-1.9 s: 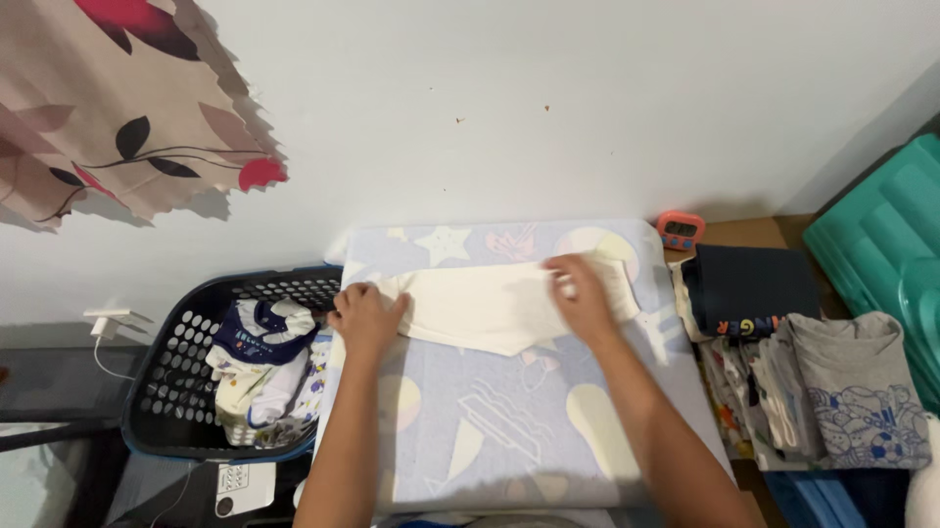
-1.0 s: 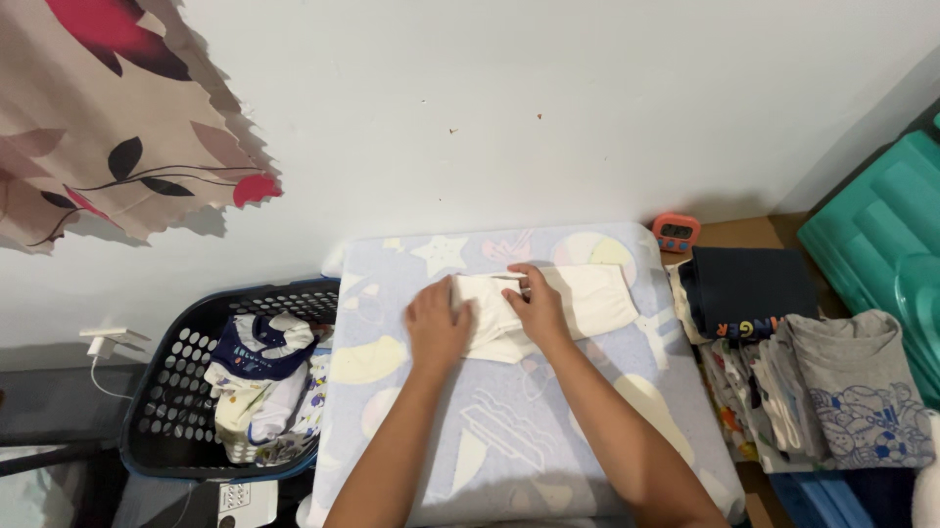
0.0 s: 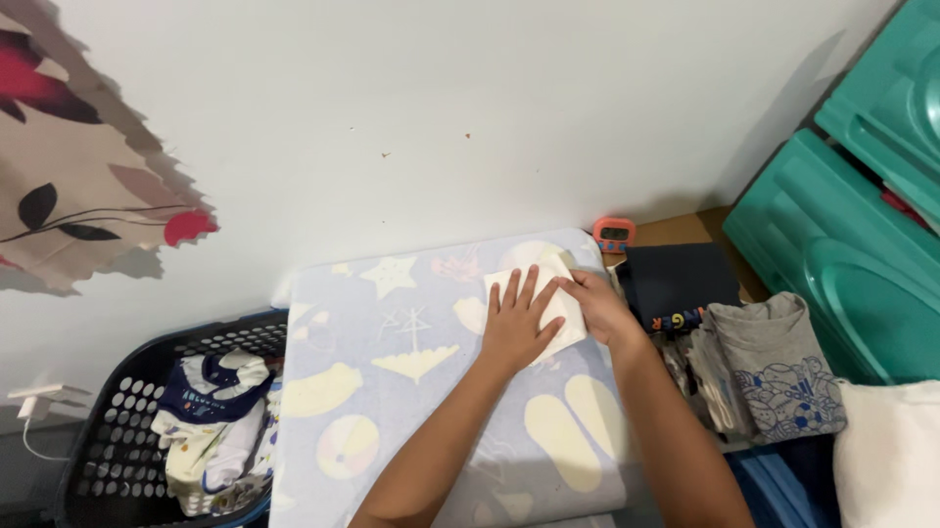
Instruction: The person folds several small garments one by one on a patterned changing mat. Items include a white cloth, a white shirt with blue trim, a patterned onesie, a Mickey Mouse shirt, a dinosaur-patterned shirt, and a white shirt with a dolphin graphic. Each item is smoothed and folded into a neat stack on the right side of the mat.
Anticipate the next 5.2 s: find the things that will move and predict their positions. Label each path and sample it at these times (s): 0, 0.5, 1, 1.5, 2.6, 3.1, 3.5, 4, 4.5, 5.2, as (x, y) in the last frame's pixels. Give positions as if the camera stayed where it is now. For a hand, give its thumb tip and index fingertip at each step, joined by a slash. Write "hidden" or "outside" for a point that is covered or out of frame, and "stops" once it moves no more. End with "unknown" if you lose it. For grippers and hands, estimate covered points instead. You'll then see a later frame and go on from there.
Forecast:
cream baby pants: (538, 304) (541, 296) (532, 310) (526, 317) (904, 477) outside (932, 478) (862, 464) stops
white briefs with blue trim: (235, 450) (235, 450) (235, 450) (235, 450) (235, 450) (235, 450) (235, 450) (235, 450) (235, 450) (255, 444)
left hand: (561, 319)/(554, 277) (567, 340)/(546, 280) (507, 316)/(470, 270) (481, 298)/(475, 279) (480, 305)/(480, 293) (481, 308)/(480, 295) (485, 307)/(484, 294) (472, 321)/(471, 303) (297, 369)/(286, 356) (274, 450)/(248, 459)
right hand: (559, 277)/(549, 275) (522, 303)/(522, 278) (565, 268)/(567, 255) (529, 300)/(557, 283) (921, 432)/outside (833, 432)/(847, 380) (773, 479)/(813, 397) (606, 316)/(600, 282) (416, 322)/(403, 308) (413, 321)/(404, 307)

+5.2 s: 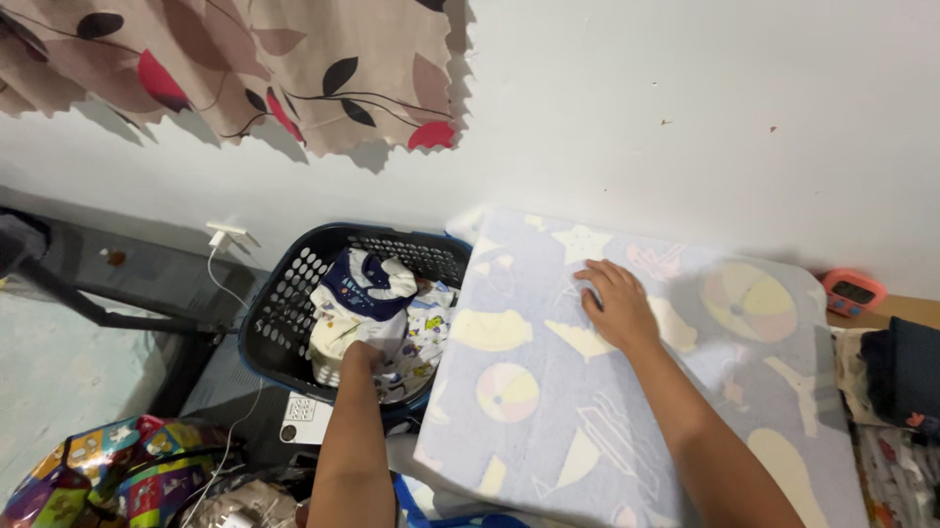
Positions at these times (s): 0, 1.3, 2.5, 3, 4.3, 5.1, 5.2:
white briefs with blue trim: (380, 340) (600, 342) (642, 326) (643, 320) (638, 313) (648, 324) (645, 328)
left hand: (393, 352)/(369, 350) (555, 302)/(558, 274) (604, 301)/(580, 291) (594, 305)/(595, 263) (616, 334)/(609, 285) (629, 338)/(625, 293) (626, 319)/(615, 277)
right hand: (586, 293)/(581, 277) (655, 334)/(644, 307) (686, 321)/(702, 301) (682, 337)/(685, 314) (614, 335)/(628, 297) (676, 324)/(691, 317) (668, 334)/(693, 333)

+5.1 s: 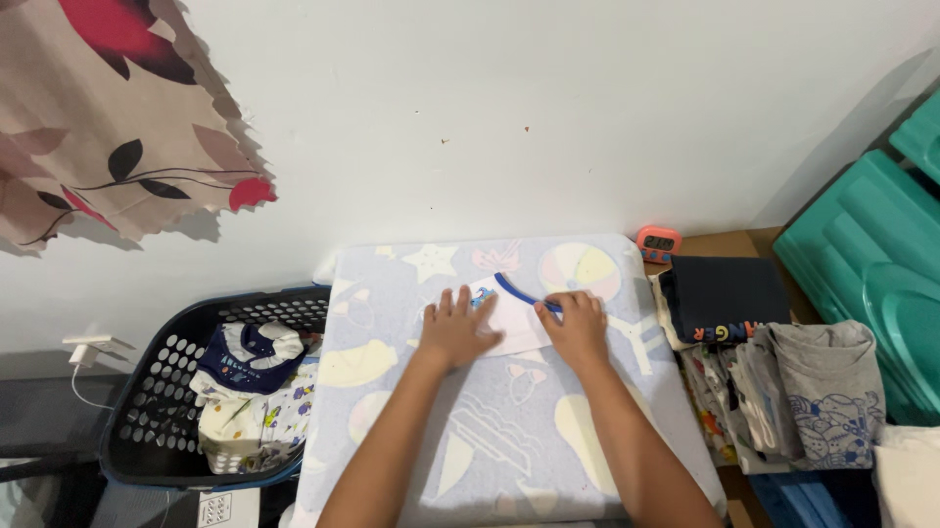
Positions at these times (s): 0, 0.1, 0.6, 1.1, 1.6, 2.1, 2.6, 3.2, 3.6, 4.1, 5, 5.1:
white briefs with blue trim: (507, 317) (507, 321) (535, 263) (505, 320) (505, 307) (494, 307) (500, 303) (636, 312) outside outside hidden hidden
left hand: (500, 334)/(490, 294) (494, 317)/(479, 282) (480, 261)/(484, 252) (468, 313)/(479, 302) (498, 325)/(477, 282) (481, 323)/(467, 289) (489, 311)/(489, 311) (651, 423)/(675, 403) (686, 384)/(705, 385) (686, 387)/(700, 385) (442, 324)/(445, 315) (389, 328)/(392, 318)
right hand: (536, 310)/(551, 299) (534, 320)/(558, 312) (575, 279)/(581, 264) (543, 368)/(534, 352) (513, 287)/(522, 271) (487, 328)/(490, 288) (496, 320)/(505, 286) (662, 305)/(651, 288) outside outside (569, 284)/(558, 274) (517, 282)/(505, 278)

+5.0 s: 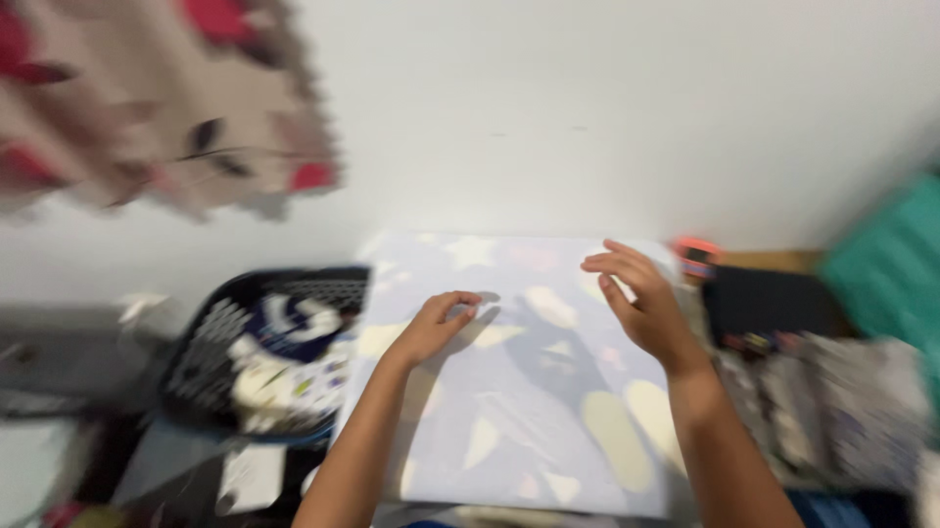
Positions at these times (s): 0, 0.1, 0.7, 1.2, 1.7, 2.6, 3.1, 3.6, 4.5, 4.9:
dinosaur-print pants with blue cuffs: (319, 381) (319, 381) (335, 361) (309, 341) (457, 286) (476, 286) (513, 321) (507, 319) stops
left hand: (472, 311)/(475, 303) (421, 311)/(424, 302) (349, 402)/(342, 386) (278, 303)/(273, 293) (437, 219)/(448, 220) (291, 207)/(290, 191) (490, 290)/(491, 255) (454, 319)/(428, 287) (444, 314)/(430, 292) (418, 288)/(391, 280)
right hand: (603, 279)/(593, 269) (550, 276)/(538, 270) (511, 293)/(500, 287) (511, 292)/(501, 288) (490, 290)/(511, 244) (750, 268)/(724, 258) (644, 329)/(645, 332) (630, 306)/(636, 296) (598, 244)/(600, 228) (613, 261)/(612, 263)

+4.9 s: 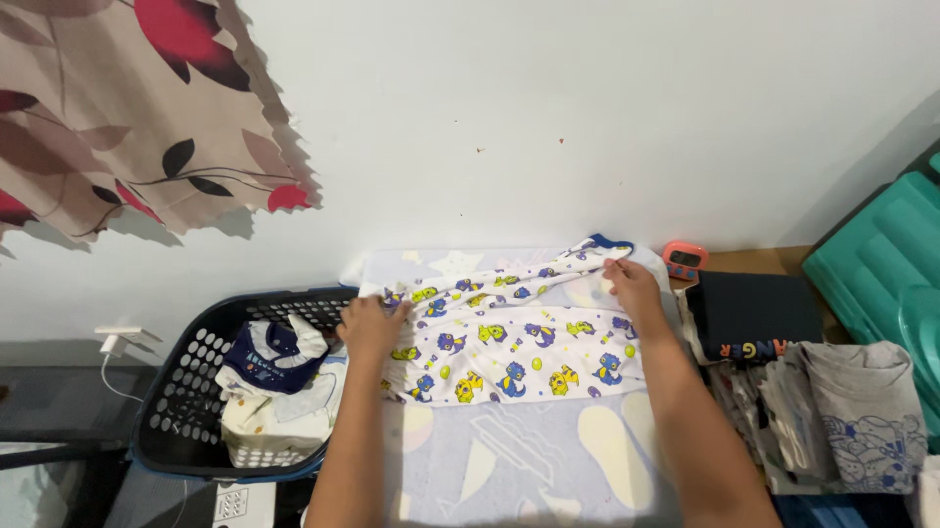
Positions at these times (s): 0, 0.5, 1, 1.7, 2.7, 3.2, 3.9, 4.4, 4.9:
dinosaur-print pants with blue cuffs: (504, 334) (508, 323) (502, 321) (485, 319) (501, 324) (504, 327) (511, 319) (501, 320) (500, 322)
left hand: (410, 307)/(381, 299) (389, 290)/(389, 282) (369, 347)/(371, 329) (363, 332)/(362, 325) (368, 310)/(359, 299) (350, 310)/(343, 297) (381, 290)/(368, 280) (371, 292)/(361, 283) (492, 357)/(484, 345)
right hand: (607, 269)/(605, 271) (624, 294)/(629, 286) (640, 351)/(630, 349) (543, 262)/(552, 252) (622, 371)/(616, 338) (668, 329)/(669, 325) (641, 293)/(644, 287) (630, 305)/(636, 295) (622, 313)/(637, 290)

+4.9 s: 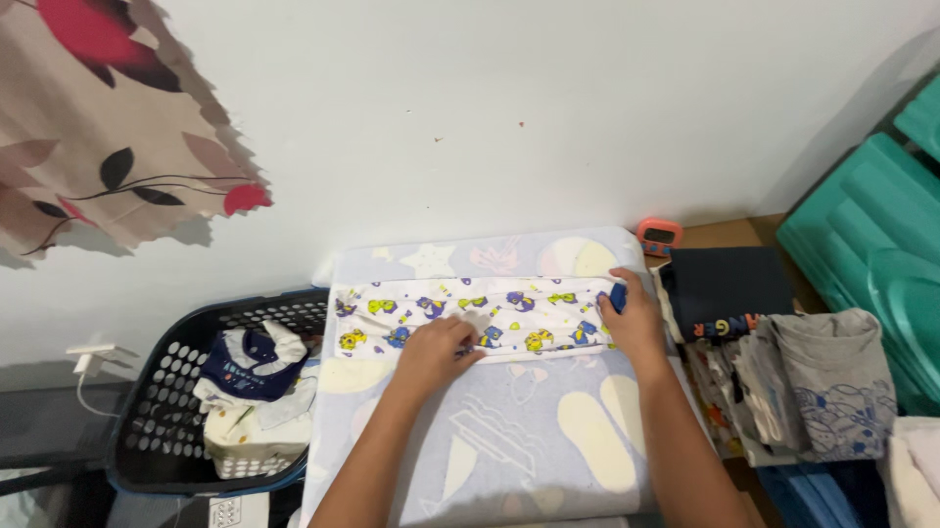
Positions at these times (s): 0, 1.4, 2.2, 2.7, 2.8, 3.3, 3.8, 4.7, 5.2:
left hand: (471, 352)/(462, 340) (461, 371)/(452, 361) (527, 313)/(534, 296) (526, 304)/(535, 285) (527, 304)/(535, 286) (543, 319)/(538, 288) (584, 355)/(583, 301) (593, 357)/(583, 296) (496, 310)/(476, 269)
right hand: (601, 298)/(615, 274) (490, 287)/(483, 272) (554, 342)/(555, 337) (555, 356)/(559, 349) (553, 355)/(558, 350) (565, 373)/(568, 369) (597, 309)/(610, 284) (618, 283)/(628, 275) (615, 291)/(627, 279)

